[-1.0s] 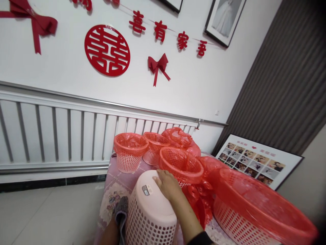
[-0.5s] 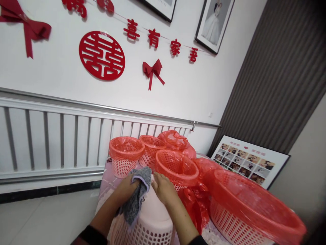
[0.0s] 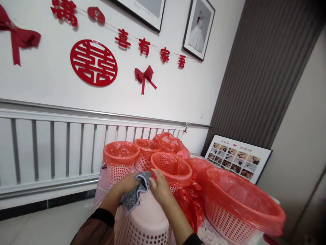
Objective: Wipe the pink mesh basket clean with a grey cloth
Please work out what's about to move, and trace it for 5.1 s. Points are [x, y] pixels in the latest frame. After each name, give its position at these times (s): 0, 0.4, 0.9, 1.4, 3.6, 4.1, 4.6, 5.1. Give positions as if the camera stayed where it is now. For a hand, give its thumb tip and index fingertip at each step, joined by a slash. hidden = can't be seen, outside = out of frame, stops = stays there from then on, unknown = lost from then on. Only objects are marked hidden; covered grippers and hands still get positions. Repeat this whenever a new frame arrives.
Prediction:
pink mesh basket: [144, 222] [145, 220] [145, 219] [149, 215] [142, 219] [144, 222] stops
grey cloth: [135, 192] [137, 192] [130, 203] [133, 199] hidden [131, 202] [139, 188] [131, 194]
left hand: [141, 181]/[145, 182] [143, 180]/[146, 183] [126, 194]/[131, 189] [130, 192]/[133, 181] unknown
right hand: [152, 178]/[152, 169] [162, 196]/[169, 185] [151, 187]/[156, 178] [148, 189]/[152, 180] [148, 187]/[151, 179] [151, 186]/[153, 176] [152, 184]/[154, 173] [151, 172]/[150, 165]

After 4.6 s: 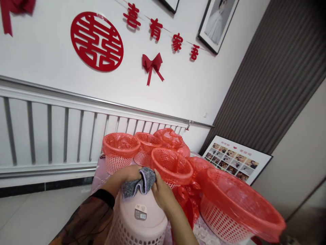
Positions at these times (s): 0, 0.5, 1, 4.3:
pink mesh basket: [140, 221] [139, 219] [143, 220] [139, 215]
grey cloth: [139, 182] [131, 188] [128, 200] [125, 195]
left hand: [145, 177]/[148, 178] [135, 176]/[139, 173] [129, 191]/[134, 181] [132, 179]/[136, 173]
right hand: [153, 181]/[155, 169] [152, 167]/[151, 161] [156, 179]/[160, 170] [150, 177]/[149, 172]

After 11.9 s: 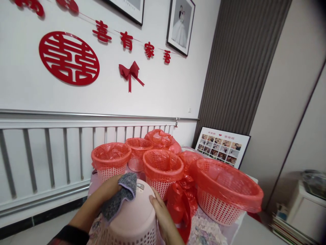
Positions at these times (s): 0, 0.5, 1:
grey cloth: [121, 194] [127, 220] [130, 213]
left hand: [128, 181]/[133, 181] [119, 239]/[127, 220] [119, 224]/[131, 205]

